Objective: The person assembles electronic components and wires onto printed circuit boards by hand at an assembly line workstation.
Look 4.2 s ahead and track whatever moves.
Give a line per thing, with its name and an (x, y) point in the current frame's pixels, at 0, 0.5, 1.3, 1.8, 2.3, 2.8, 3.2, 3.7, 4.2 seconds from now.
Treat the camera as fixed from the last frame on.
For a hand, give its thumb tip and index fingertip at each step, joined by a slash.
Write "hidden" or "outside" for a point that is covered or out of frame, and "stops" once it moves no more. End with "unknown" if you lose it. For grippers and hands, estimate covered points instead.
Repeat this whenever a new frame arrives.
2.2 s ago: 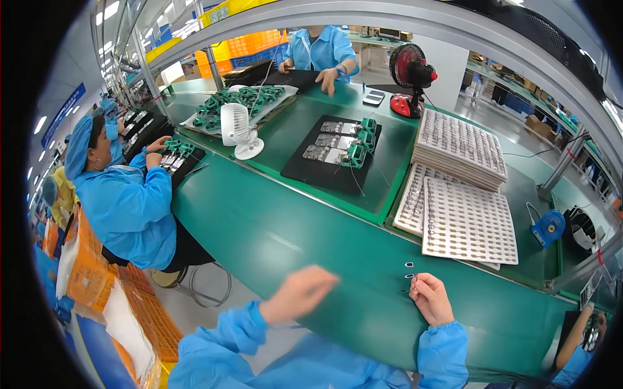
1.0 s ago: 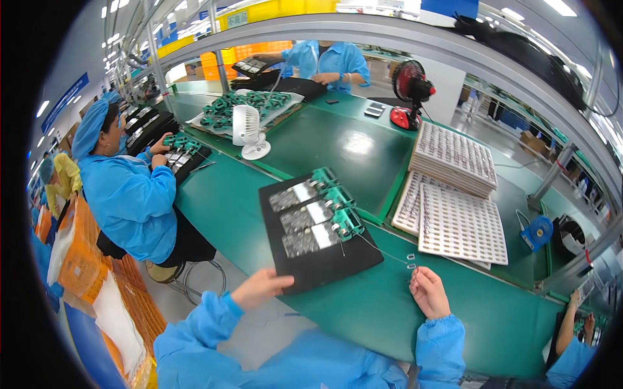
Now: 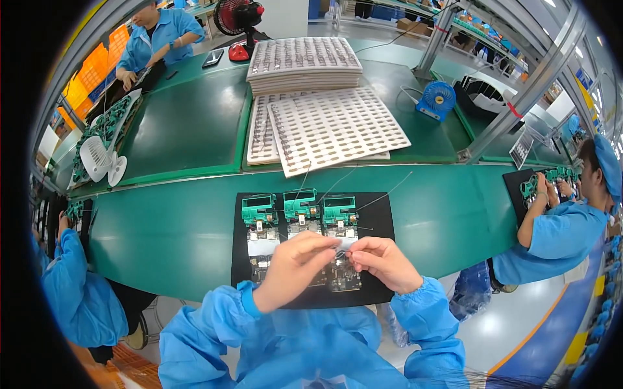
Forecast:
bunch of small flex cable components: (343, 252) (335, 235) (335, 233) (315, 240) (296, 217) (296, 217) (296, 220) (304, 225) (293, 223)
left hand: (327, 253)/(334, 230) (328, 221)/(332, 211) (319, 235)/(330, 213) (307, 247)/(309, 236) (288, 216)/(294, 207) (290, 210)/(292, 204) (278, 224)/(293, 204) (275, 224)/(293, 202) (278, 228)/(296, 210)
right hand: (355, 256)/(347, 253) (344, 239)/(342, 236) (344, 241)/(342, 236) (321, 248)/(319, 243) (306, 226)/(306, 222) (305, 221)/(306, 218) (305, 222)/(306, 217) (314, 225)/(312, 217) (300, 223)/(297, 216)

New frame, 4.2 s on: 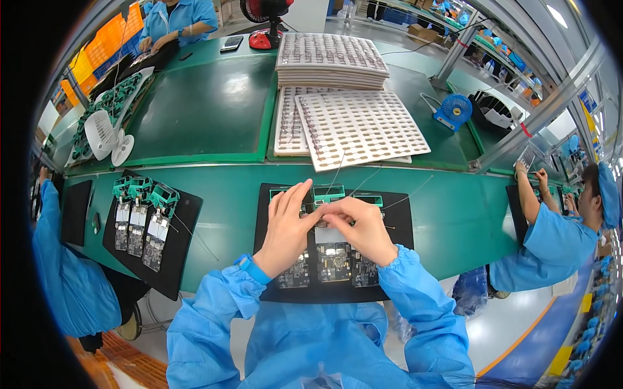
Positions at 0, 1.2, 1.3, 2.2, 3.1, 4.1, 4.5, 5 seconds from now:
bunch of small flex cable components: (321, 218) (279, 220) (281, 218) hidden hidden hidden hidden hidden
left hand: (303, 222)/(324, 205) (275, 211)/(275, 206) (275, 214)/(277, 206) (260, 220)/(276, 206) (263, 215)/(269, 206) (308, 237)/(313, 230) (307, 210)/(315, 203) (306, 210)/(310, 204)
right hand: (329, 218)/(326, 211) (287, 224)/(287, 219) (288, 225)/(287, 219) (353, 217)/(359, 223) (319, 211)/(323, 214) (322, 239)/(324, 236) (338, 220)/(331, 201) (335, 221)/(327, 203)

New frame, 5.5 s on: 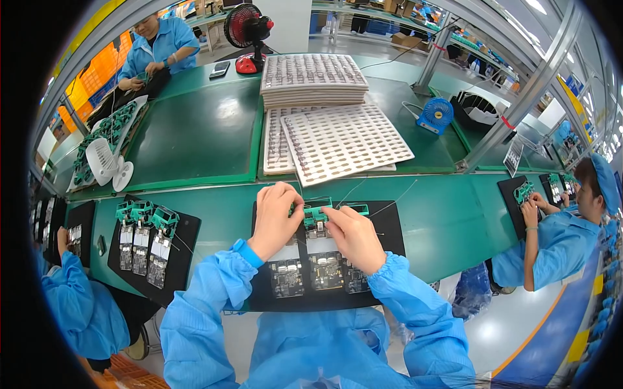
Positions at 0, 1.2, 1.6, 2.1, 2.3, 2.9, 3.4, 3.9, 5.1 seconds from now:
black mat with three circuit boards: (327, 255) (460, 228) (469, 215) (469, 215) (469, 215) (469, 215) (469, 215) (469, 215) hidden
black mat with three circuit boards: (152, 246) (152, 246) (152, 246) (157, 258) (166, 251) (197, 268) (284, 265) (339, 265) (346, 262)
white plastic parts tray: (346, 142) (346, 142) (346, 142) (346, 142) (346, 142) (346, 142) (343, 141) (350, 146) (357, 148)
bunch of small flex cable components: hidden hidden hidden hidden hidden hidden (311, 161) (354, 176) (373, 176)
left hand: (299, 209)/(298, 205) (398, 233)/(389, 220) (417, 263)/(420, 249) (119, 242)/(116, 236) (119, 238)/(116, 237) (137, 263)/(135, 253) (216, 277)/(208, 252) (275, 250)/(277, 228) (343, 178)/(347, 164)
right hand: (329, 226)/(324, 210) (439, 292)/(439, 291) (422, 286)/(423, 285) (395, 268)/(396, 268) (381, 240)/(383, 238) (310, 174)/(316, 168) (319, 164)/(320, 162) (364, 183)/(360, 181) (387, 182)/(381, 181)

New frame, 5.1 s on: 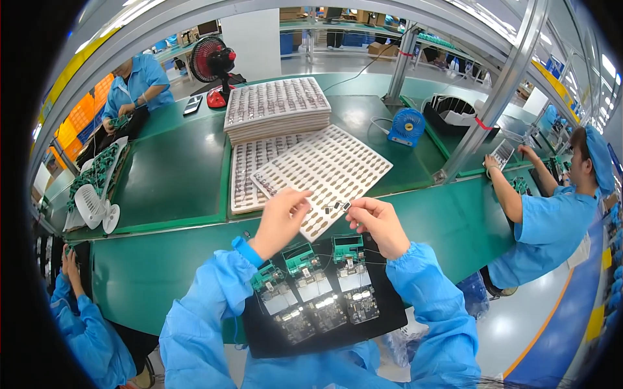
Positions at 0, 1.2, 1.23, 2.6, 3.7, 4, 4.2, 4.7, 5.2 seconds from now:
bunch of small flex cable components: (338, 206) (348, 260) (348, 260) (303, 273) (303, 273) (300, 283) (297, 282) (263, 286) (264, 283)
left hand: (309, 210)/(313, 195) (338, 254)/(340, 249) (339, 254)/(340, 249) (292, 270)/(292, 265) (291, 276)/(296, 266) (280, 283)/(294, 263) (282, 289)/(291, 266) (254, 285)/(253, 279) (258, 288)/(258, 281)
right hand: (352, 211)/(347, 210) (355, 271)/(354, 265) (356, 271)/(354, 265) (311, 281)/(309, 275) (314, 277)/(312, 272) (311, 284)/(307, 276) (308, 288)/(303, 280) (274, 293)/(273, 287) (277, 292)/(273, 286)

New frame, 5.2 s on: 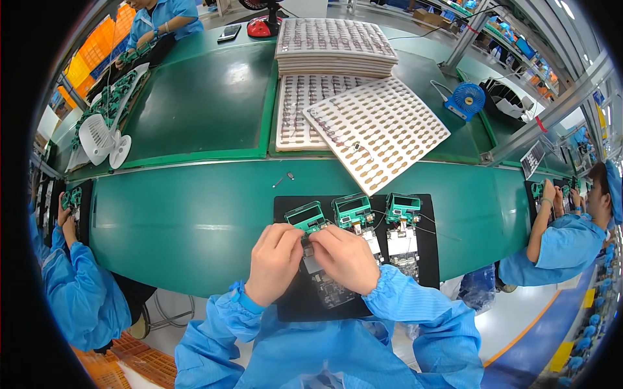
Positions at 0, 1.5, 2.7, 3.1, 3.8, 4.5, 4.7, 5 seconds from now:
black mat with three circuit boards: (356, 257) (356, 257) (356, 257) (356, 257) (390, 254) (395, 251) (421, 254) (466, 224)
white plastic parts tray: (376, 131) (376, 131) (376, 131) (376, 131) (376, 131) (395, 132) (396, 131) (388, 130)
left hand: (297, 241)/(300, 233) (287, 247)/(300, 231) (304, 248)/(304, 245) (296, 271)/(300, 264) (316, 270)/(318, 249) (377, 166)/(380, 169) (372, 156)/(374, 161) (357, 154)/(354, 157)
right hand: (319, 248)/(317, 241) (416, 203)/(419, 206) (352, 242)/(355, 238) (441, 264)/(445, 264) (464, 275)/(465, 275) (468, 272)/(455, 276) (491, 270)/(480, 269) (517, 250)/(507, 252)

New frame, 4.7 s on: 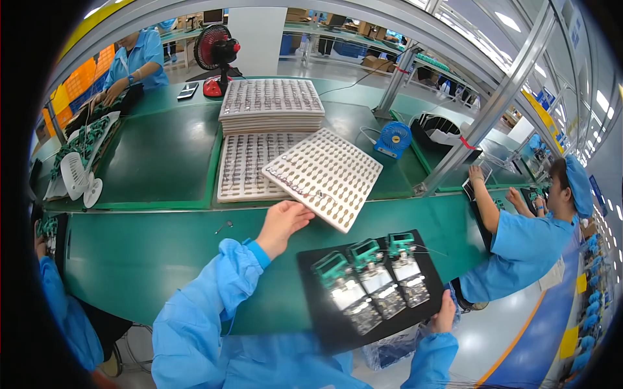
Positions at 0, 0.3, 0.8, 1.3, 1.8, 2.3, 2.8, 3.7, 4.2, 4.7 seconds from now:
black mat with three circuit boards: (371, 290) (417, 255) (420, 243) (420, 243) (420, 243) (420, 243) (420, 243) hidden hidden hidden
white plastic parts tray: (323, 177) (317, 177) (312, 176) (304, 175) stops
bunch of small flex cable components: hidden hidden hidden (288, 191) (291, 155) (277, 158) (255, 206) (264, 241) (248, 263) (250, 263)
left hand: (300, 202)/(304, 206) (288, 202)/(288, 206) (282, 206)/(285, 205) (235, 238)/(229, 227) (229, 237)/(228, 233) (236, 236)/(234, 230) (236, 225)/(238, 223) (189, 269)/(192, 262) (141, 188)/(137, 179) (129, 275)/(127, 260)
right hand: (448, 291)/(436, 292) (475, 266)/(466, 271) (439, 247)/(440, 243) (294, 195)/(300, 194) (293, 158)/(292, 159) (278, 159)/(284, 161) (255, 191)/(255, 192) (270, 243)/(268, 242) (254, 263)/(253, 262) (257, 267)/(254, 264)

